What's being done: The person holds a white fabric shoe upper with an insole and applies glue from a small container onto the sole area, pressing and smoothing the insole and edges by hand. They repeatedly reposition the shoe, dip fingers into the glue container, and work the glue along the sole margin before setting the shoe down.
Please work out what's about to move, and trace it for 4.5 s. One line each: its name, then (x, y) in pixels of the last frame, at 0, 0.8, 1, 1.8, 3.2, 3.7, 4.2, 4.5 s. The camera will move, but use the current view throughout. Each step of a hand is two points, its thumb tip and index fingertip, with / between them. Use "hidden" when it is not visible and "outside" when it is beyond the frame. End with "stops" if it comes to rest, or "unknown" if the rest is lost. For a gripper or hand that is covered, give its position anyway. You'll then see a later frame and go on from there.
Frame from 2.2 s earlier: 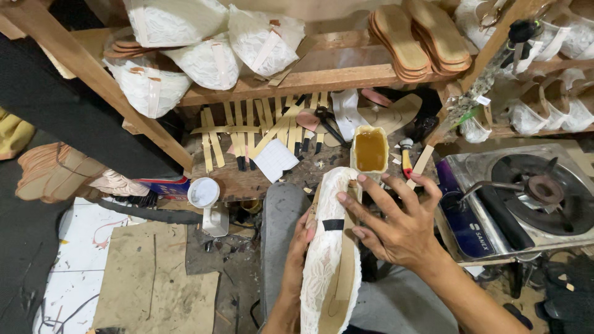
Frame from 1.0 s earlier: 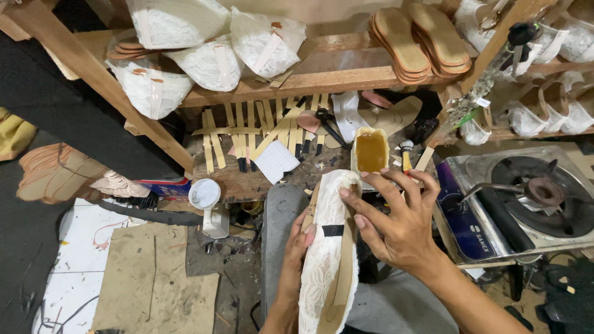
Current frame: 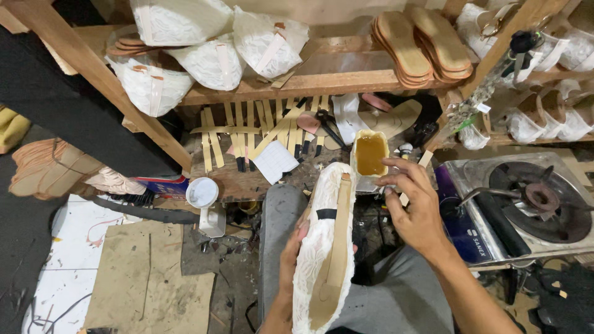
left hand: (302, 225)/(334, 216) (309, 226)/(325, 206) (309, 226)/(327, 204) (306, 227)/(324, 206) (307, 235)/(309, 202) (317, 241)/(306, 205) (300, 227)/(333, 219) (296, 226)/(331, 214)
right hand: (390, 192)/(380, 182) (357, 230)/(343, 200) (354, 229)/(342, 200) (354, 244)/(342, 216) (363, 239)/(348, 216) (370, 223)/(355, 201) (377, 209)/(362, 197) (380, 176)/(365, 155)

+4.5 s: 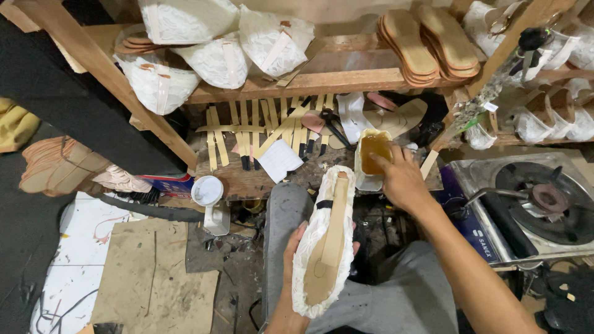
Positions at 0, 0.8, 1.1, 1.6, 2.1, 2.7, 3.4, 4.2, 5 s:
white lace shoe with tan insole: (324, 242) (338, 241) (338, 239) (338, 235) (339, 235) (336, 234) (334, 234) (336, 236) (329, 239)
left hand: (300, 223)/(336, 213) (314, 223)/(337, 204) (315, 222)/(334, 202) (314, 217)/(336, 197) (316, 218)/(333, 195) (315, 218)/(327, 194) (314, 222)/(316, 196) (315, 221)/(326, 196) (304, 226)/(331, 212)
right hand: (385, 175)/(370, 153) (369, 237)/(349, 201) (372, 232)/(352, 206) (363, 237)/(348, 210) (362, 240)/(347, 212) (355, 259)/(342, 231) (359, 243)/(342, 224) (364, 238)/(343, 222) (390, 168)/(377, 148)

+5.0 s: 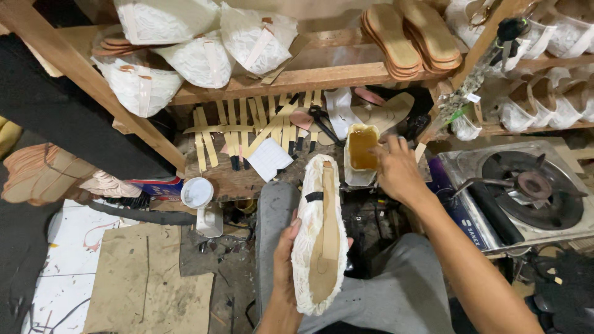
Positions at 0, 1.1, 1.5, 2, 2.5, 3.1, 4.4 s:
white lace shoe with tan insole: (319, 236) (329, 220) (332, 224) (334, 226) (334, 228) (336, 229) (326, 224)
left hand: (294, 223)/(320, 208) (307, 218)/(306, 187) (310, 217)/(312, 188) (312, 215)/(319, 190) (315, 216)/(321, 191) (318, 216)/(323, 192) (305, 218)/(312, 196)
right hand: (378, 162)/(364, 143) (361, 261)/(328, 230) (358, 253)/(334, 222) (357, 274)/(333, 237) (353, 281)/(331, 243) (354, 298)/(329, 267) (378, 166)/(368, 152)

